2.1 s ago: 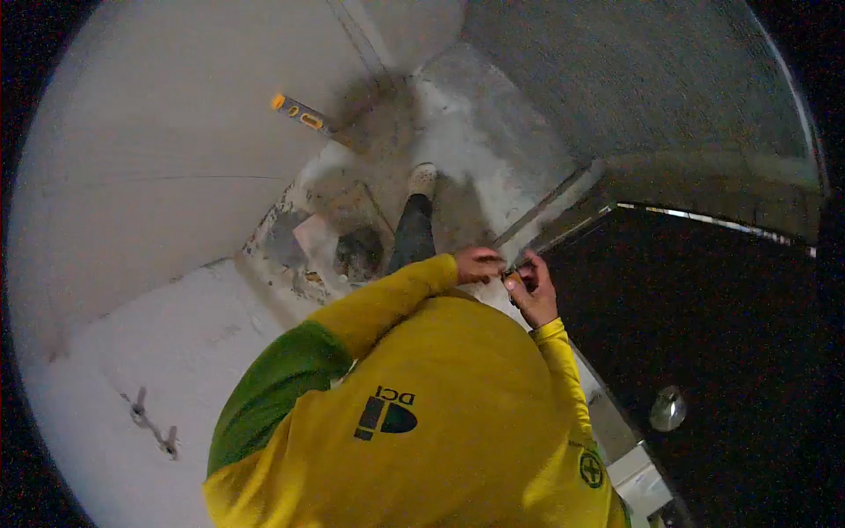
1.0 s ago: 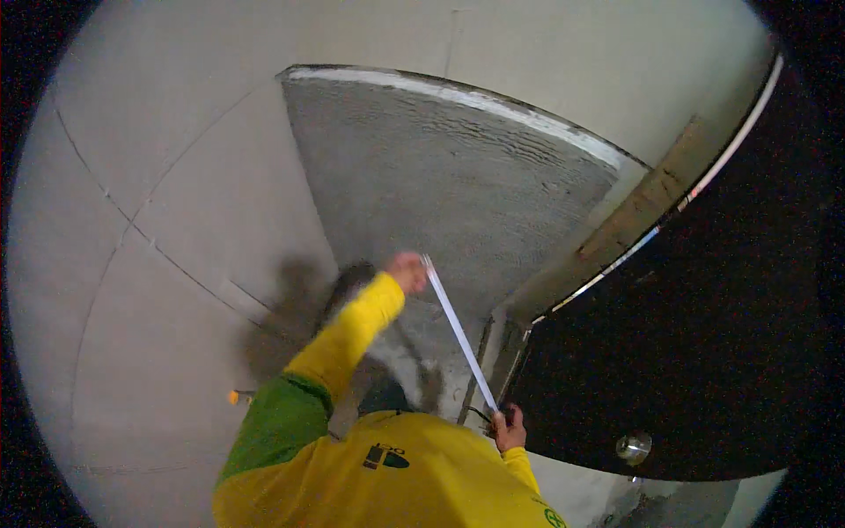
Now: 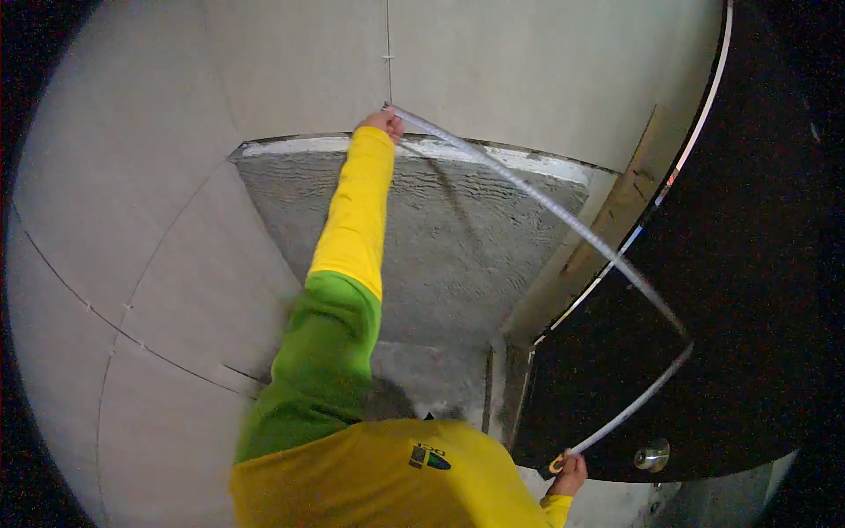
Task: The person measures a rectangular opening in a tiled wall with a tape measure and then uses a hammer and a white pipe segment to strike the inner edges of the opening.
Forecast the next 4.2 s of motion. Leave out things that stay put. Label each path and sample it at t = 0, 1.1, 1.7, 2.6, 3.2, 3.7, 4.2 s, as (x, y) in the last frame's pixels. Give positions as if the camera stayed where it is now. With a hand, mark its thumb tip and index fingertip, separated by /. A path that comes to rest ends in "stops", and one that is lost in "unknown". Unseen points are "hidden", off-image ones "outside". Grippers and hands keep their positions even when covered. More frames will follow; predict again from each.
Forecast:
black and yellow tape measure: (556, 467) (590, 432) (611, 445) (619, 439) stops
left hand: (392, 106)/(392, 114) (384, 105)/(383, 114) (377, 105)/(379, 114) (375, 107)/(376, 117) (379, 110)/(378, 121) stops
right hand: (570, 453)/(565, 455) (602, 410)/(597, 415) (628, 420)/(627, 430) (642, 411)/(638, 420) (646, 408)/(640, 414) stops

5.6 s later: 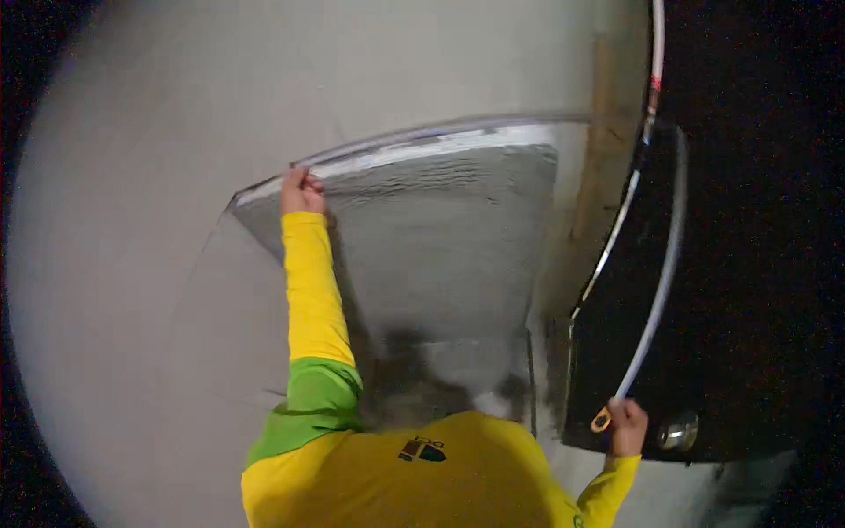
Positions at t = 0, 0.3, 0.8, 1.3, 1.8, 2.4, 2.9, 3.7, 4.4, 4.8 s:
black and yellow tape measure: (603, 420) (595, 439) (586, 437) (590, 434) (590, 431) (591, 418) (587, 415) (589, 416) (594, 417) (596, 418)
left hand: (296, 164)/(294, 170) (346, 223)/(335, 220) (356, 203)/(347, 205) (353, 206)/(346, 208) (342, 202)/(344, 210) (335, 202)/(340, 211) (329, 202)/(338, 211) (331, 201)/(336, 212) (343, 202)/(350, 210) (341, 201)/(345, 210)
right hand: (617, 397)/(612, 404) (611, 414)/(609, 423) (604, 413)/(602, 415) (599, 416)/(595, 418) (600, 411)/(596, 414) (609, 394)/(608, 401) (612, 395)/(612, 401) (612, 394)/(612, 405) stops

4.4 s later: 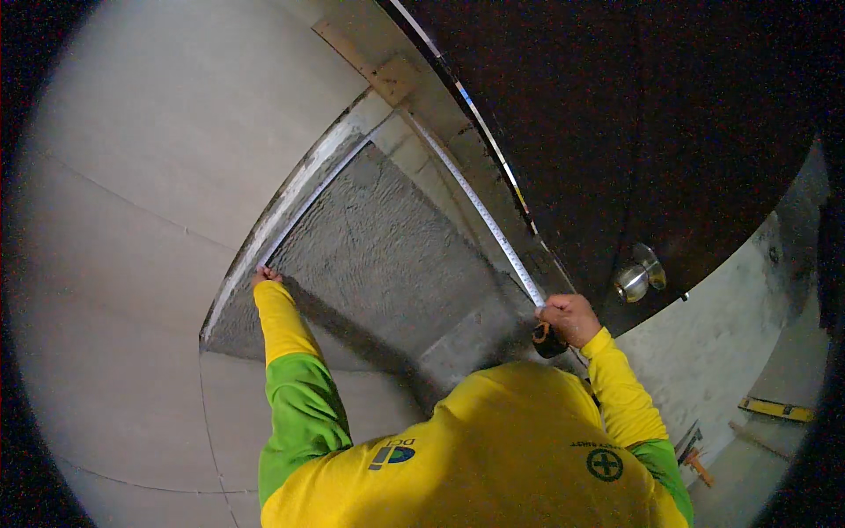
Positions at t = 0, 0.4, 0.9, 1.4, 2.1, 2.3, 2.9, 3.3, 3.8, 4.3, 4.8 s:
black and yellow tape measure: (548, 339) (549, 339) (553, 338) (583, 363) (545, 353) (517, 376) (593, 481) (612, 488) (639, 455) (738, 334) (718, 116)
dark brown wooden door: (621, 125) (621, 125) (621, 125) (621, 125) (621, 125) (621, 125) (548, 79) (539, 111) (549, 102) (487, 76) (534, 51)
left hand: (257, 266)/(264, 270) (255, 266)/(261, 272) (259, 265)/(264, 269) (284, 297)/(288, 298) (411, 327)/(411, 326) (488, 353)/(490, 346) (612, 239)/(600, 201) (629, 194)/(607, 175) (647, 139)/(622, 129) (626, 152)/(607, 145) (643, 234)/(632, 238)
right hand: (540, 313)/(544, 319) (541, 315)/(547, 324) (544, 313)/(550, 323) (574, 342)/(574, 345) (523, 350)/(532, 343) (496, 359)/(512, 351) (602, 465)/(604, 477) (622, 477)/(619, 483) (645, 447)/(648, 446) (742, 314)/(739, 328) (714, 99)/(716, 105)

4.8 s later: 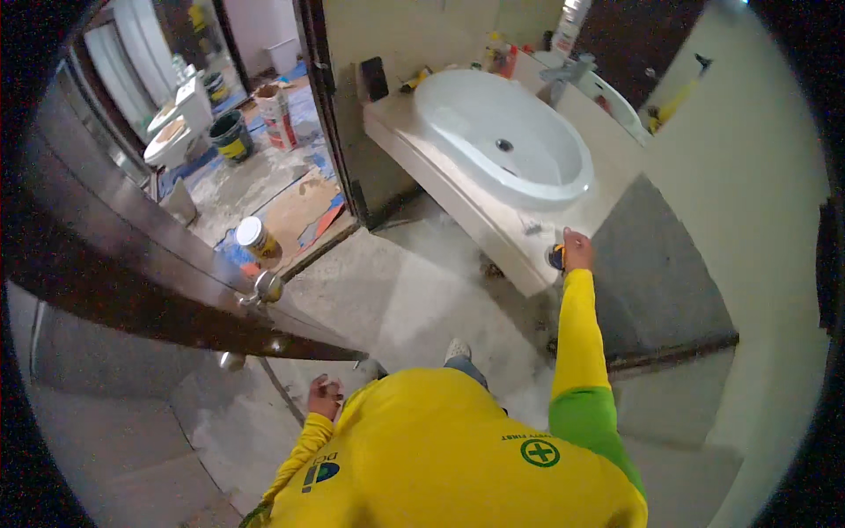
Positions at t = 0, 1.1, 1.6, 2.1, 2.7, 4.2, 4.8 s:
black and yellow tape measure: (558, 256) (560, 236) (560, 236) (560, 236) hidden hidden hidden
white pipe segment: hidden (442, 72) (459, 36) (396, 48) (367, 406) outside outside
claw hammer with black handle: (415, 524) (415, 524) (415, 524) (415, 524) (415, 524) outside outside
left hand: (332, 382)/(327, 375) (444, 74)/(443, 73) (462, 41)/(455, 37) (379, 53)/(374, 49) (381, 400)/(368, 396) (431, 518)/(430, 524) outside
right hand: (568, 231)/(570, 236) (592, 305)/(586, 309) (566, 272)/(562, 278) (525, 255)/(522, 260) (444, 322)/(448, 319) (383, 351)/(395, 345) (337, 391)/(344, 382)

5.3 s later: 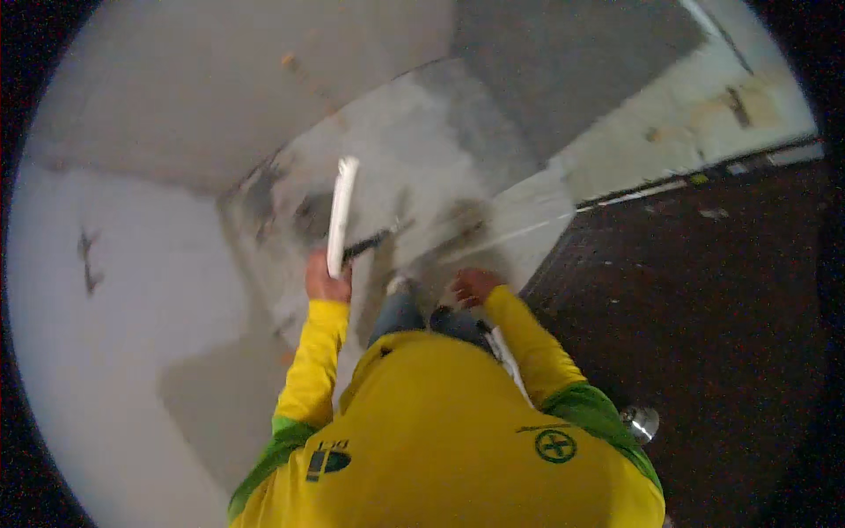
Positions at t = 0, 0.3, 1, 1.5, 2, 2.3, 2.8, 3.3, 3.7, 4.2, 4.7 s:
white pipe segment: (341, 218) (537, 250) (479, 320) (472, 361) (476, 370) (468, 366) (464, 351) (478, 281) (449, 223) (578, 120) (637, 74)
claw hammer with black handle: (366, 244) (524, 239) (448, 292) (409, 330) (417, 335) (406, 334) (448, 320) (512, 255) (599, 270) (654, 192) (679, 177)
left hand: (348, 263)/(335, 254) (510, 281)/(508, 260) (494, 330)/(495, 335) (376, 346)/(371, 352) (373, 341)/(368, 346) (344, 340)/(338, 345) (414, 361)/(403, 359) (472, 303)/(471, 295) (447, 239)/(443, 240) (561, 140)/(554, 137) (623, 88)/(615, 82)
right hand: (461, 272)/(457, 278) (520, 234)/(496, 239) (477, 281)/(468, 283) (464, 338)/(465, 343) (471, 348)/(475, 355) (463, 347)/(465, 353) (461, 334)/(456, 344) (493, 268)/(484, 265) (574, 270)/(581, 262) (612, 198)/(617, 198) (626, 179)/(637, 173)

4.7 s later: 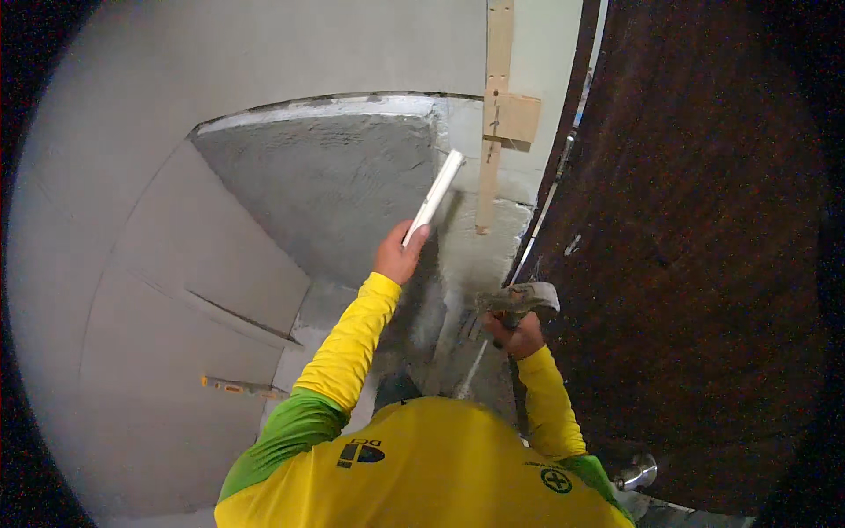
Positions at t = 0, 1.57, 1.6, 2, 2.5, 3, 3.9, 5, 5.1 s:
white pipe segment: (433, 199) (414, 178) (414, 178) (411, 179) (411, 179) (411, 177) (414, 176) (420, 194) (423, 192)
claw hammer with black handle: (514, 314) (452, 218) (455, 227) (437, 231) (444, 220) (439, 201) (451, 268) (462, 245) (478, 246)
left hand: (425, 231)/(419, 226) (395, 198)/(393, 201) (396, 199)/(394, 201) (395, 201)/(392, 203) (397, 199)/(394, 203) (397, 197)/(393, 200) (399, 195)/(395, 200) (408, 218)/(400, 224) (409, 218)/(401, 224)
right hand: (486, 324)/(495, 307) (434, 231)/(444, 222) (436, 231)/(446, 222) (427, 232)/(431, 228) (431, 221)/(441, 213) (432, 220)/(440, 216) (431, 224)/(435, 220) (443, 251)/(460, 231) (446, 258)/(458, 242)

